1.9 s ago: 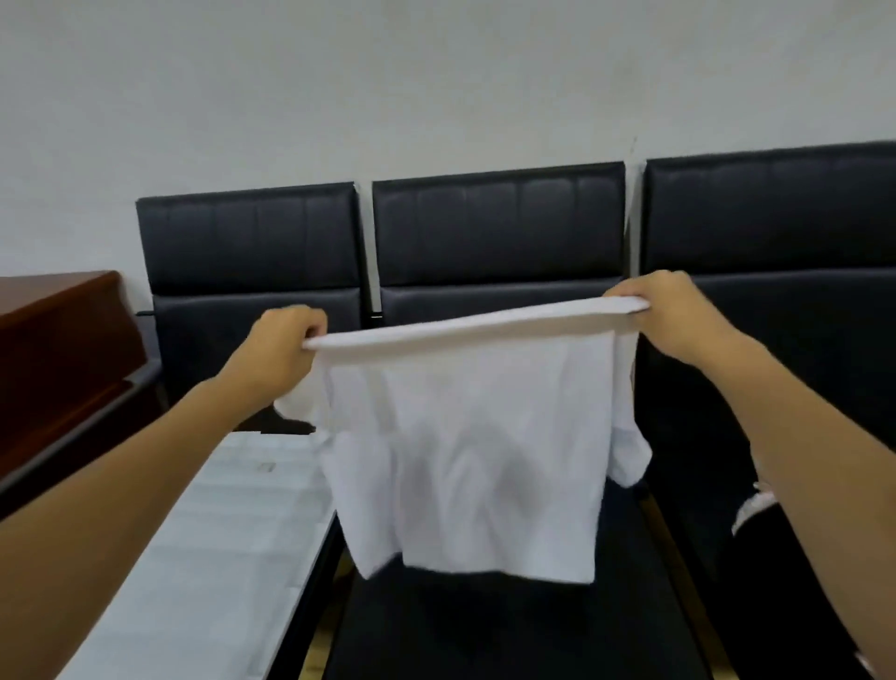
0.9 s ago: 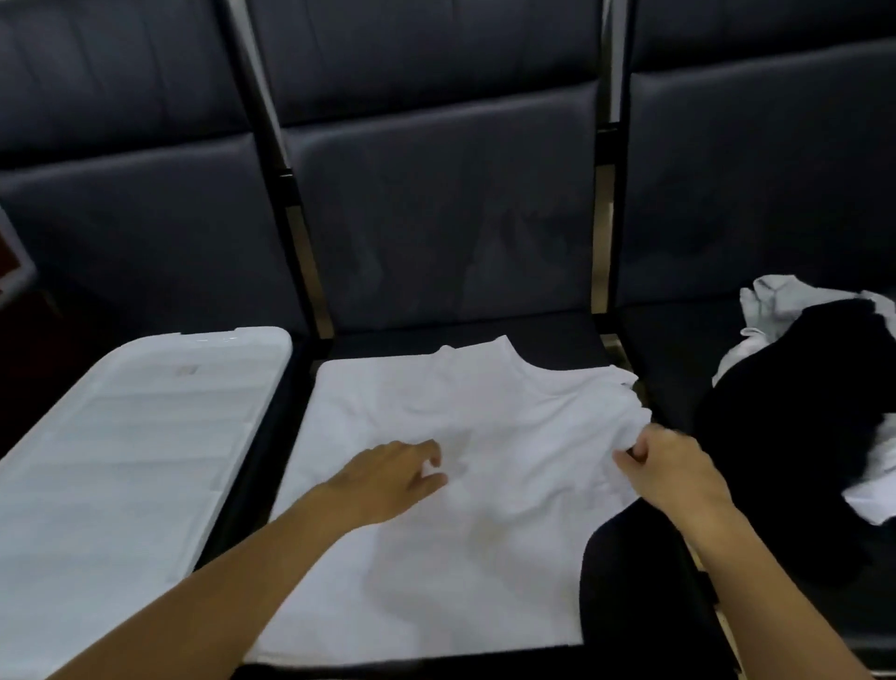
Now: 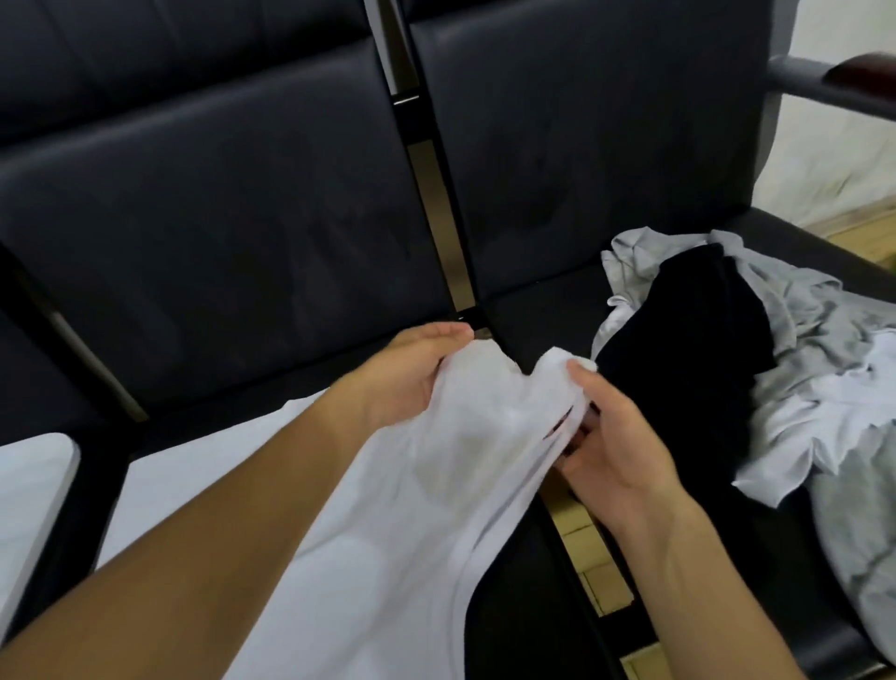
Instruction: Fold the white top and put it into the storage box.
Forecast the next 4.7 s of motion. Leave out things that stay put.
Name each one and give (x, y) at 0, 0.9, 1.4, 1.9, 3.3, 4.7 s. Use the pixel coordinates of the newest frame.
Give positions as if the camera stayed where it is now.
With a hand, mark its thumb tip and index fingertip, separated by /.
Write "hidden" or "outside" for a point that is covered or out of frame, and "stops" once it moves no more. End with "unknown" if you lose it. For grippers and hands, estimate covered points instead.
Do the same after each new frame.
white tank top: (378, 519) (442, 538) (460, 514) (350, 542) (210, 579) (256, 623)
left hand: (473, 332)/(477, 332) (557, 388)/(539, 385) (562, 307)/(565, 313) (468, 330)/(473, 323) (6, 379)/(71, 383) (44, 483)/(50, 493)
right hand: (563, 365)/(539, 368) (639, 439)/(631, 450) (696, 441)/(665, 439) (550, 451)/(546, 428) (427, 366)/(397, 370) (356, 342)/(362, 358)

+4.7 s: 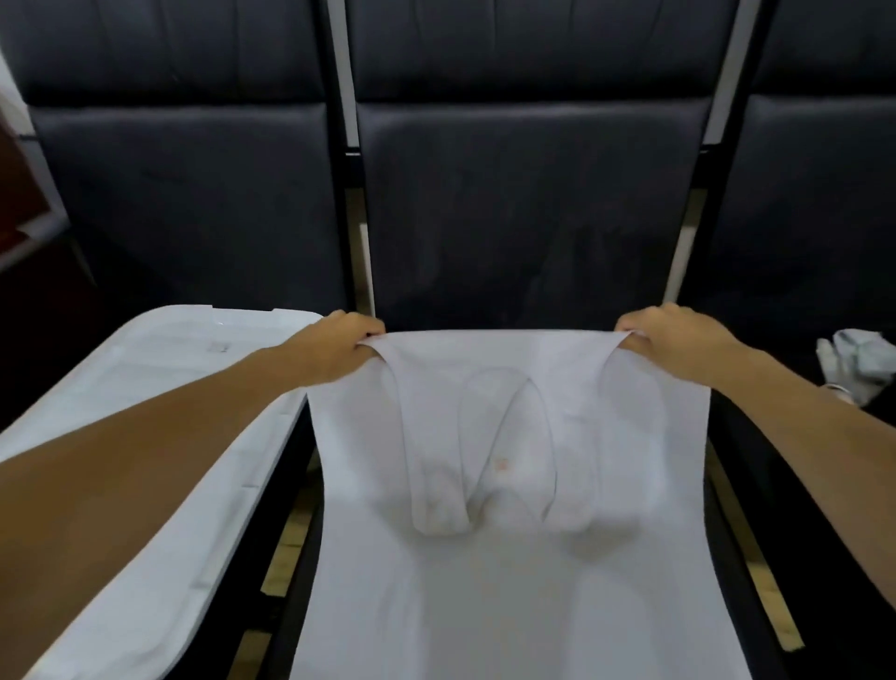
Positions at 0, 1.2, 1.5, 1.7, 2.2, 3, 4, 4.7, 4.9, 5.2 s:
white tank top: (507, 512) (527, 543) (574, 535) (598, 528) (489, 546) (98, 595) outside hidden hidden hidden
left hand: (370, 349)/(380, 359) (589, 463)/(602, 430) (642, 429)/(657, 426) (648, 391)/(663, 399) (433, 400)/(471, 422) (11, 628)/outside outside (325, 602)/(327, 589) (670, 506)/(679, 478) outside
right hand: (621, 336)/(620, 351) (653, 552)/(679, 551) (718, 531)/(737, 543) (741, 519)/(744, 524) (528, 516)/(530, 529) (182, 580)/(205, 584) outside (391, 529)/(394, 546) (723, 437)/(700, 451) outside

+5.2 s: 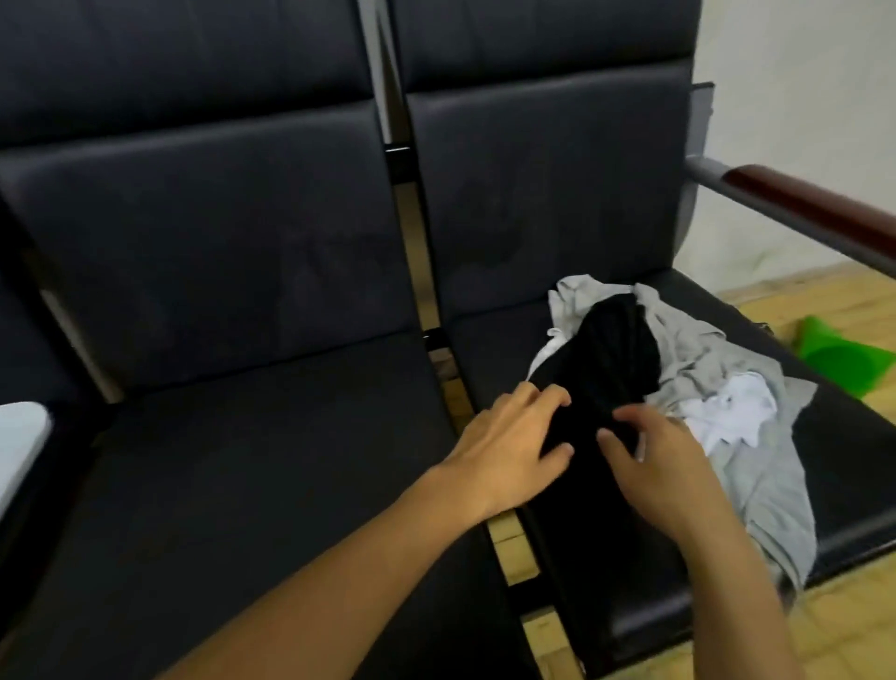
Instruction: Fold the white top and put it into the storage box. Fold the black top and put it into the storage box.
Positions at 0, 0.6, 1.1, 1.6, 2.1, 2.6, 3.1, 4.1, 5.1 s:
black top: (595, 386) (564, 397) (305, 484) (264, 487) (277, 545) (184, 540) (282, 517) (282, 563) (41, 523)
left hand: (574, 444)/(572, 393) (504, 365)/(513, 380) outside outside outside outside outside outside unknown
right hand: (598, 436)/(609, 419) (575, 461)/(617, 378) (308, 403)/(368, 427) (258, 375)/(333, 439) (247, 468)/(248, 433) (38, 534)/(10, 521) (140, 445)/(21, 416) outside (280, 384)/(249, 399)

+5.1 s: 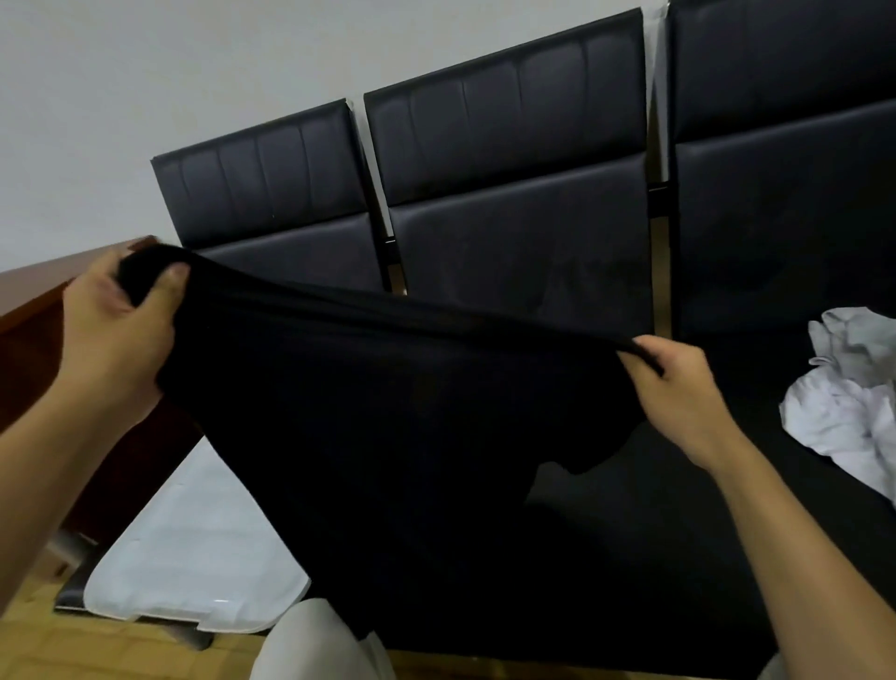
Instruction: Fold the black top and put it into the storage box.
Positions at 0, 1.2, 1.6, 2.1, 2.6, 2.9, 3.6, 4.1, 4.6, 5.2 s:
black top: (385, 435) (463, 505) (355, 434) (393, 472) (399, 488) (403, 511) (367, 504) (433, 369) (445, 301) (528, 501)
left hand: (175, 248)/(176, 252) (474, 365)/(476, 397) (215, 191)/(279, 171) unknown
right hand: (617, 349)/(600, 355) (502, 471)/(502, 430) (515, 563)/(523, 551) (653, 364)/(676, 388) (677, 399)/(704, 372) (513, 507)/(544, 509) (525, 422)/(536, 414) (617, 153)/(601, 152) (665, 149)/(651, 144) (666, 495)/(685, 496)

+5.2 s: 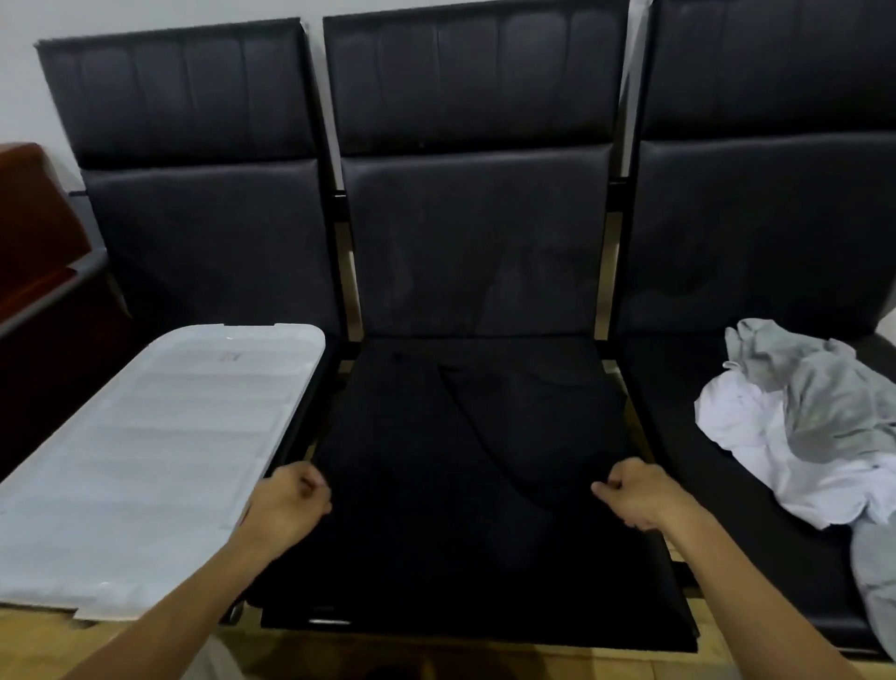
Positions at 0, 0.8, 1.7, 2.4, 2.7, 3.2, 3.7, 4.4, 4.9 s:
black top: (462, 484) (536, 450) (607, 456) (517, 455) (503, 450) (509, 488) (501, 483) (514, 455) (524, 464)
left hand: (320, 494)/(325, 500) (620, 394)/(619, 391) (718, 328)/(717, 314) (421, 397)/(413, 398) (453, 374)/(447, 380) (434, 412)/(420, 422) (417, 438)/(411, 421) (409, 410)/(398, 430) (445, 433)/(430, 431)
right hand: (592, 482)/(608, 483) (669, 396)/(680, 382) (871, 453)/outside (535, 434)/(540, 400) (533, 442)/(526, 442) (555, 413)/(556, 396) (539, 385)/(541, 384) (605, 332)/(609, 313) (597, 332)/(591, 320)

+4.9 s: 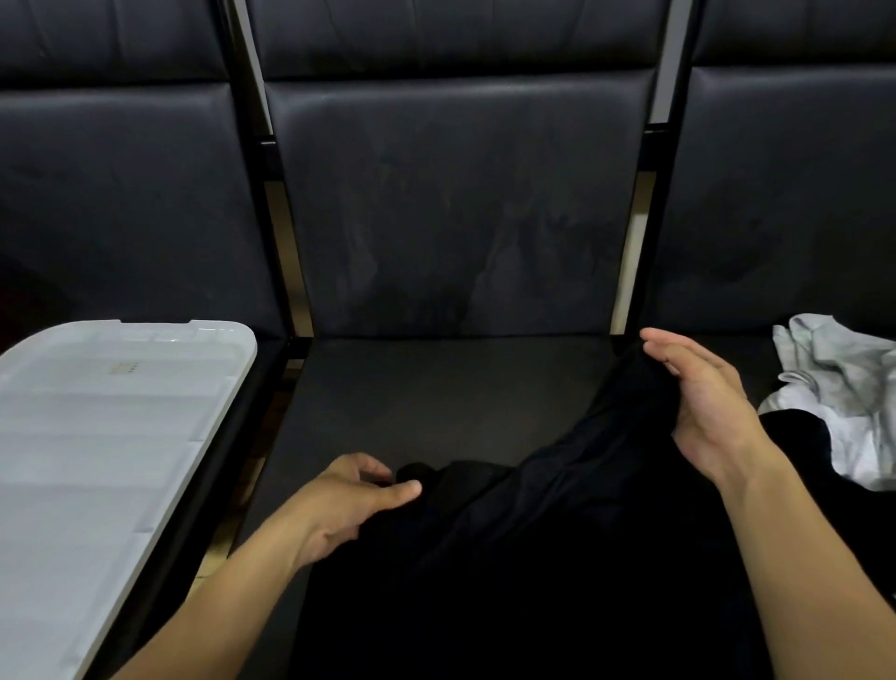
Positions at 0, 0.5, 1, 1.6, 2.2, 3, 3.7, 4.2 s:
black top: (539, 547) (527, 504) (460, 255) (421, 547) (412, 546) (475, 597) (591, 587) (594, 556)
left hand: (422, 494)/(401, 483) (303, 391)/(319, 363) outside outside (258, 634)/(238, 601) (492, 513)/(494, 482) (674, 454)/(623, 462) (725, 402)/(725, 398)
right hand: (642, 349)/(634, 330) (663, 325)/(664, 300) outside outside (575, 534)/(593, 508) (656, 531)/(669, 510) (831, 513)/(845, 513) (869, 554)/(888, 559)

